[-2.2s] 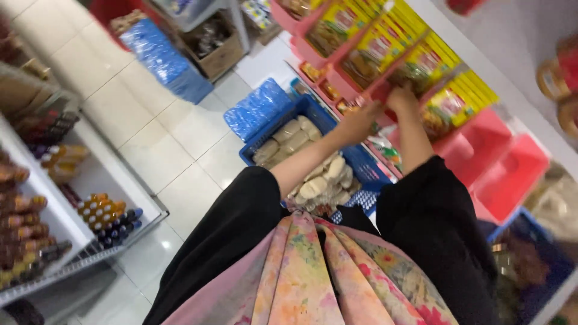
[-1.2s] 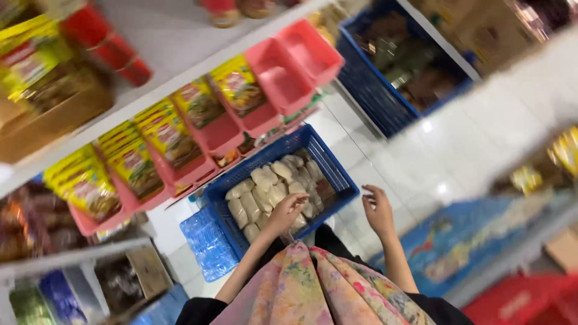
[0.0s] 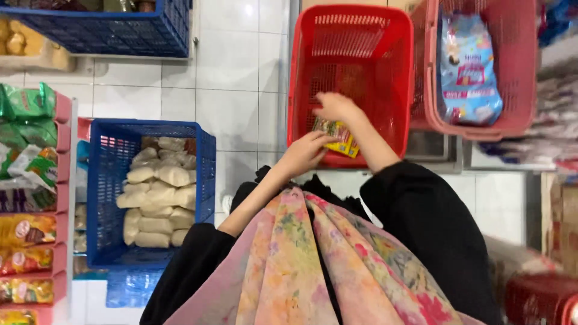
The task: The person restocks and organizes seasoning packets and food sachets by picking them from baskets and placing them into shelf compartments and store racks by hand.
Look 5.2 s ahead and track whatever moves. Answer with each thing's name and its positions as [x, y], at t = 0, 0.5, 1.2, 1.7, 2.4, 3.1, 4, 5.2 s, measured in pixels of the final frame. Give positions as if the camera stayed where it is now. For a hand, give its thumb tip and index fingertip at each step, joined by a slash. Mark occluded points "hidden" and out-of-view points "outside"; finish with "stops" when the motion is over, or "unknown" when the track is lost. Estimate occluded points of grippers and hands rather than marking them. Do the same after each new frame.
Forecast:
yellow Racik seasoning packet: [339, 138] [339, 138] [331, 138] [328, 109] [268, 118] [156, 134] [10, 219] outside
left hand: [325, 155]/[335, 143] [329, 147]/[330, 141] [327, 152]/[328, 146] [329, 147]/[336, 128] [275, 148]/[276, 133] [178, 167]/[153, 149] [40, 242]/[25, 243] outside
right hand: [316, 113]/[319, 100] [309, 142]/[304, 119] [313, 135]/[311, 124] [328, 100]/[321, 97] [262, 161]/[255, 124] [207, 151]/[194, 128] [52, 217]/[31, 211] outside

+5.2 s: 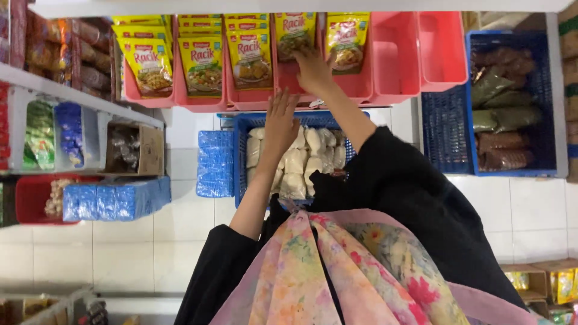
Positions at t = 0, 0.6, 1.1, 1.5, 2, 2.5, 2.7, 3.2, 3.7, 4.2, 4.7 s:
yellow Racik seasoning packet: outside outside outside outside outside outside outside [414, 241] [340, 203] [327, 59] [292, 38]
left hand: [293, 119]/[297, 95] [362, 228]/[383, 220] outside outside outside outside outside [398, 235]/[413, 242] [326, 194]/[333, 187] [293, 140]/[296, 118] [296, 123]/[296, 96]
right hand: [301, 74]/[296, 54] [406, 268]/[418, 261] outside outside outside outside outside [422, 278]/[458, 271] [353, 206]/[349, 197] [342, 85]/[344, 67] [306, 71]/[304, 67]

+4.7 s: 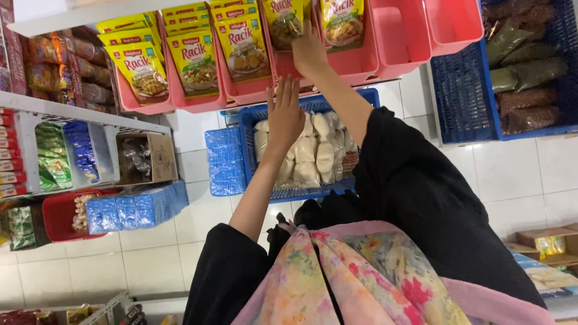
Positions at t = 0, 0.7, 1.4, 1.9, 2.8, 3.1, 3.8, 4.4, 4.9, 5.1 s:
left hand: [298, 110]/[295, 81] [308, 122]/[300, 95] [549, 152]/[562, 136] outside outside outside outside outside outside outside
right hand: [303, 54]/[301, 49] [339, 89]/[341, 72] outside outside outside outside outside outside outside outside

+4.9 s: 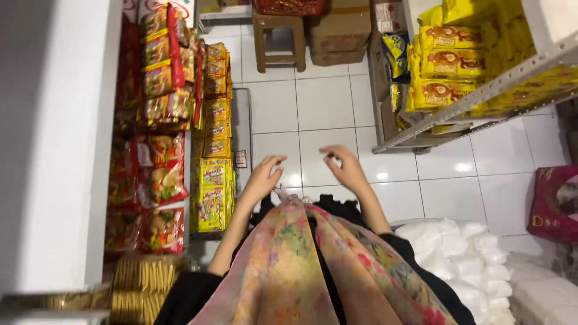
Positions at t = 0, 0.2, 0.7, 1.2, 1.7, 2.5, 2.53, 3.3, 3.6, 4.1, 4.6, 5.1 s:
left hand: [283, 169]/[286, 158] [291, 116]/[293, 106] [282, 18]/[284, 10] outside outside outside outside outside outside outside outside outside
right hand: [325, 160]/[321, 151] [325, 100]/[321, 92] [318, 4]/outside outside outside outside outside outside outside outside outside outside

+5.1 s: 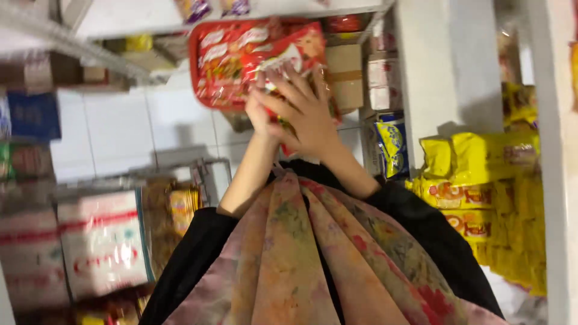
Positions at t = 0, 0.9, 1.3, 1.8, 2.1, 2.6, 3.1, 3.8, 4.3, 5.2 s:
red Royco seasoning packet: [291, 83] outside outside outside outside outside stops
left hand: [250, 83]/[266, 65] outside outside outside outside outside outside [282, 289]/[278, 274] [275, 192]/[276, 181] [261, 75]/[263, 75]
right hand: [275, 121]/[273, 85] outside outside outside outside outside outside [318, 251]/[311, 238] [312, 184]/[307, 174] [272, 73]/[276, 74]

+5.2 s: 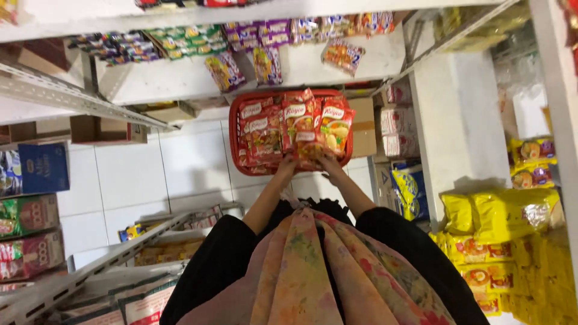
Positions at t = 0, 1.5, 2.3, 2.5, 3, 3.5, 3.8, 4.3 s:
small red Royco seasoning packet: [308, 149] [311, 282] outside outside outside outside outside outside
left hand: [305, 153]/[305, 152] [305, 302]/[311, 278] outside outside outside outside outside outside
right hand: [314, 151]/[315, 148] [306, 276]/[296, 257] outside outside outside outside outside outside

